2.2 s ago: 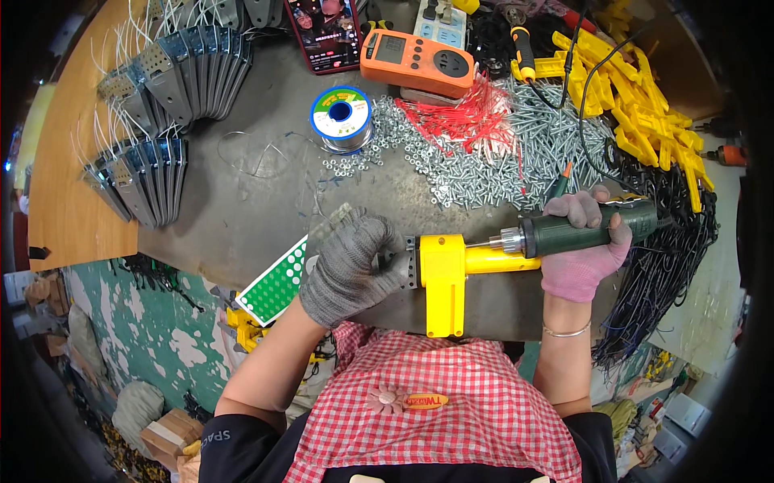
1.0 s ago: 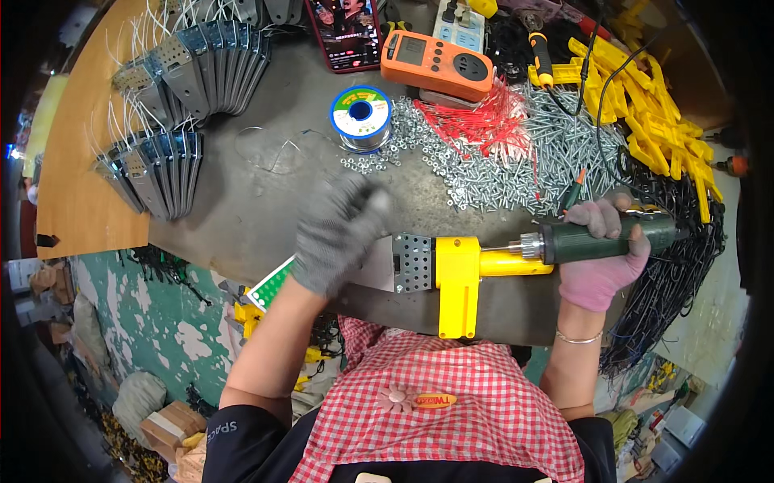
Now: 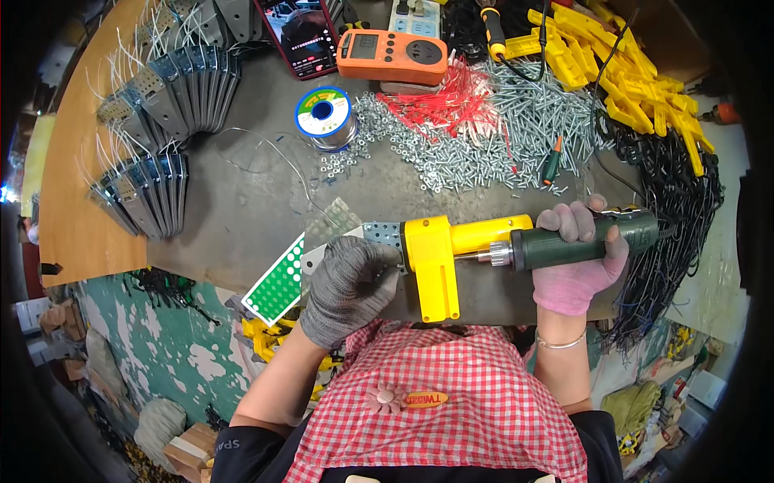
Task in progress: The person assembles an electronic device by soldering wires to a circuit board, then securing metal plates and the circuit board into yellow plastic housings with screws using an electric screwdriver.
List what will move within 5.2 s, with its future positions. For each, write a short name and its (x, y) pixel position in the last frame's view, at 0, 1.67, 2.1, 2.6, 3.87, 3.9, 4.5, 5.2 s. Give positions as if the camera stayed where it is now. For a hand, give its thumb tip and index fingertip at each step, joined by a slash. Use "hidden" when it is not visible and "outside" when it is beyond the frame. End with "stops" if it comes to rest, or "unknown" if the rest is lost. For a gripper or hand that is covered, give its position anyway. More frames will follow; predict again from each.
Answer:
dark green electric screwdriver: (574, 243) (647, 173) (618, 203) stops
assembled yellow heating tool with metal plate and black cord: (431, 250) (419, 247) (407, 231) (296, 234) (287, 230) stops
sheet of green dot stickers: (281, 283) (281, 283) (281, 283) (281, 283) (274, 284) (275, 284) (282, 288) (268, 292)
left hand: (392, 272)/(392, 257) (391, 291)/(411, 278) (389, 318)/(412, 311) (248, 231)/(242, 201) (272, 321)/(268, 314) stops
right hand: (620, 231)/(603, 203) (641, 186)/(647, 175) (600, 239)/(604, 227) (409, 41)/(424, 34) (271, 315)/(266, 305) (267, 318)/(263, 308) (255, 289)/(257, 280) (276, 315)/(269, 305)

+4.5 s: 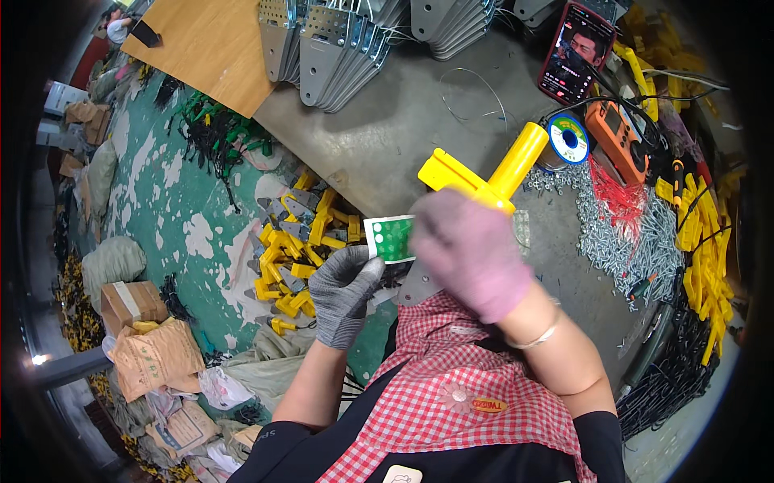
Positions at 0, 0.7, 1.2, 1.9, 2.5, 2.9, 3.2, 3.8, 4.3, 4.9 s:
assembled yellow heating tool with metal plate and black cord: (481, 197) (481, 197) (478, 206) (472, 200) (302, 242) hidden hidden hidden hidden hidden
sheet of green dot stickers: (398, 238) (390, 235) (405, 233) (414, 225) stops
grey metal heating plate with white wires: hidden hidden hidden hidden hidden (288, 39) (283, 24) (558, 291) (549, 289) (544, 292)
black ring gasket: hidden hidden hidden hidden (650, 151) (656, 223) (591, 287) (601, 313) (596, 303) hidden
left hand: (379, 267)/(375, 253) (392, 268)/(384, 252) (378, 243)/(363, 226) (492, 214)/(517, 149) (316, 279)/(321, 263) (311, 79)/(320, 51) (327, 30)/(345, 12) (579, 321)/(592, 290) (575, 316)/(583, 288) (549, 324)/(579, 301)
right hand: (418, 232)/(426, 225) (407, 266)/(411, 253) (495, 176)/(493, 165) (636, 188)/(638, 172) (642, 150)/(642, 163) (655, 231)/(656, 228) (588, 314)/(596, 304) (591, 321)/(607, 316) (588, 320)/(616, 290) (697, 282)/(708, 266)

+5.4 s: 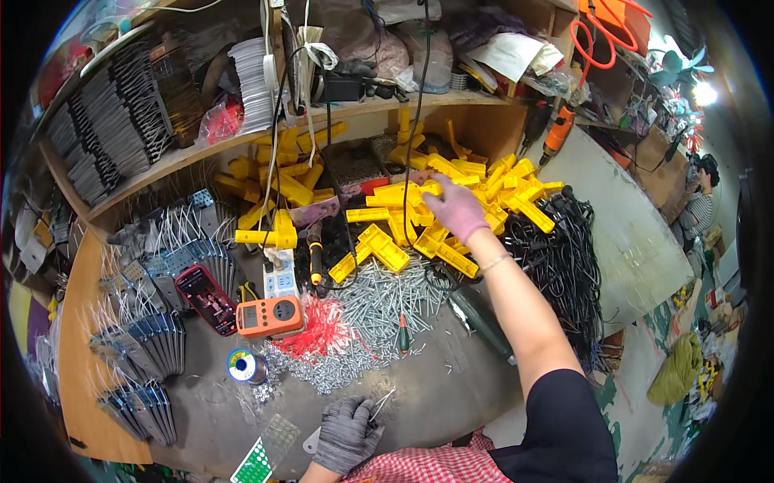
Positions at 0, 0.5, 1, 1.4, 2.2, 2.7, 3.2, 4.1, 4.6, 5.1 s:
left hand: (381, 429)/(371, 404) (381, 428)/(372, 405) (381, 423)/(372, 403) (387, 425)/(383, 407) (381, 432)/(372, 409) (379, 432)/(371, 408) (374, 432)/(365, 410) (365, 432)/(369, 418) (359, 431)/(362, 419) (360, 436)/(364, 425)
right hand: (432, 195)/(440, 186) (430, 203)/(430, 192) (457, 198)/(459, 194) (441, 169)/(448, 155) (458, 198)/(455, 187) (446, 211)/(456, 198) (431, 160)/(432, 157) (461, 168)/(474, 159) (469, 194)/(467, 179) (467, 186)/(470, 172)

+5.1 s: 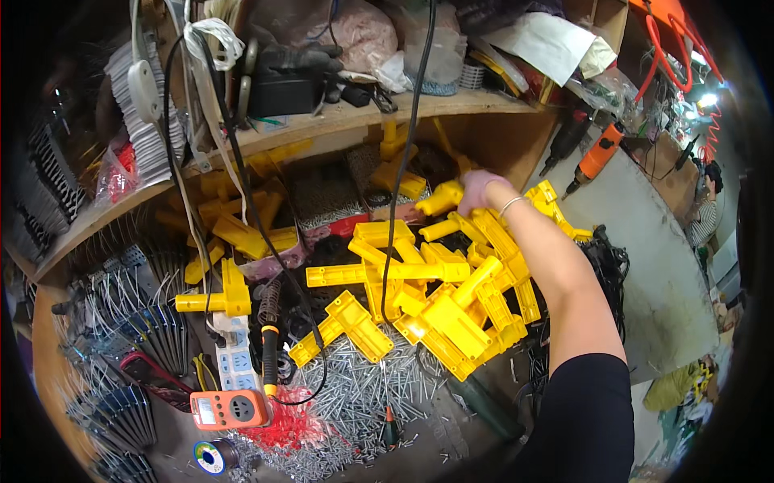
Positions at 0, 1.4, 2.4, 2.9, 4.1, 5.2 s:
yellow plastic housing with handle: hidden hidden (502, 182) (498, 273) (287, 478) (307, 468)
left hand: outside outside outside outside outside/(290, 479) outside/(304, 468)
right hand: (468, 214)/(471, 194) (452, 227)/(444, 215) (498, 168)/(501, 167) (469, 305)/(471, 270) (422, 398)/(428, 392) (333, 441)/(333, 431)

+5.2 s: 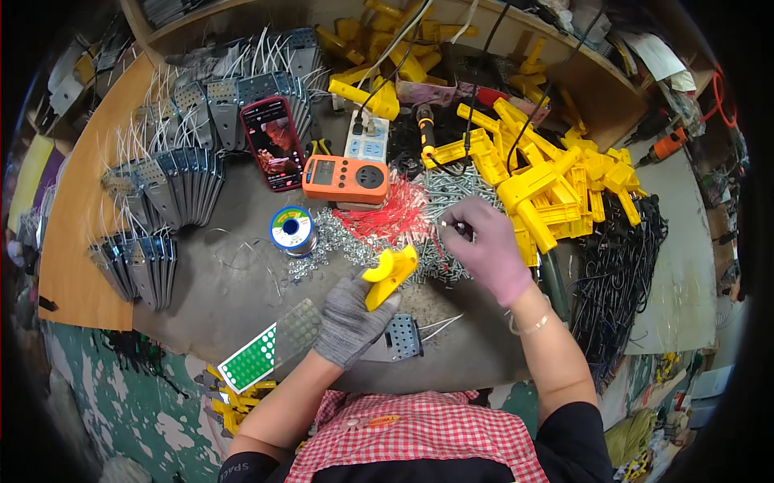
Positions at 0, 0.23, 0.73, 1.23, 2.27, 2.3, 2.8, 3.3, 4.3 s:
yellow plastic housing with handle: (391, 274) (404, 277) (416, 281) (415, 290) (445, 280) (455, 278) (440, 330) stops
left hand: (397, 298)/(386, 274) (408, 302)/(397, 273) (410, 313)/(397, 279) (413, 316)/(401, 289) (433, 348)/(420, 282) (432, 353)/(418, 279) (420, 370)/(426, 303) (420, 371)/(428, 308) (416, 361)/(430, 308)
right hand: (448, 235)/(452, 225) (444, 257)/(444, 249) (455, 279)/(455, 270) (459, 289)/(462, 279) (481, 307)/(479, 300) (489, 306)/(487, 295) (469, 352)/(467, 331) (468, 357)/(465, 336) (567, 288)/(577, 249)

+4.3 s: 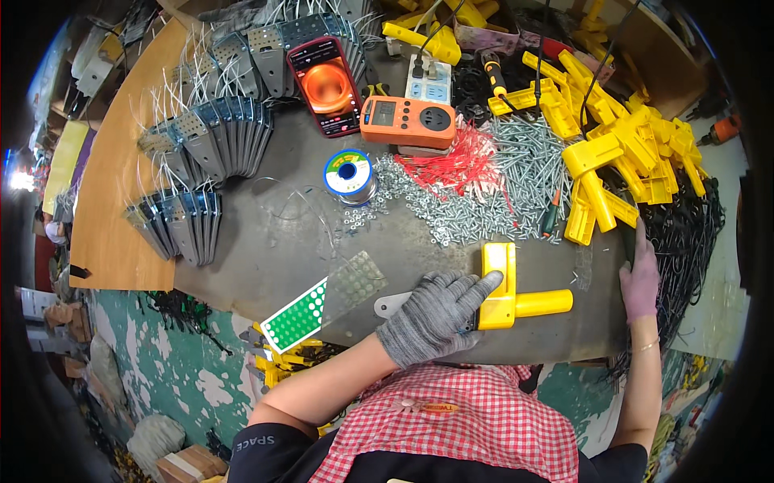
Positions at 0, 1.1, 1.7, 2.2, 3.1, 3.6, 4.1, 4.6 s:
dark green electric screwdriver: (629, 248) (598, 279) (598, 277) (593, 276) (594, 276) (599, 277) (594, 307) (589, 305)
grey metal heating plate with white wires: (435, 307) (436, 311) (433, 309) (436, 310) (435, 311) (439, 309) (439, 309) (418, 302)
yellow plastic housing with handle: (499, 295) (487, 292) (486, 293) (482, 292) (483, 292) (482, 292) (482, 292) (471, 294)
left hand: (473, 328)/(496, 269) (459, 333)/(485, 271) (439, 266)/(434, 245) (435, 299)/(439, 291) (443, 306)/(450, 295) (442, 287)/(443, 280) (422, 279)/(426, 271) (430, 329)/(439, 319)
right hand: (628, 263)/(642, 221) (623, 263)/(611, 252) (624, 263)/(610, 247) (622, 261)/(608, 244) (622, 259)/(611, 245) (630, 261)/(617, 245) (626, 297)/(614, 278) (622, 291)/(609, 274)

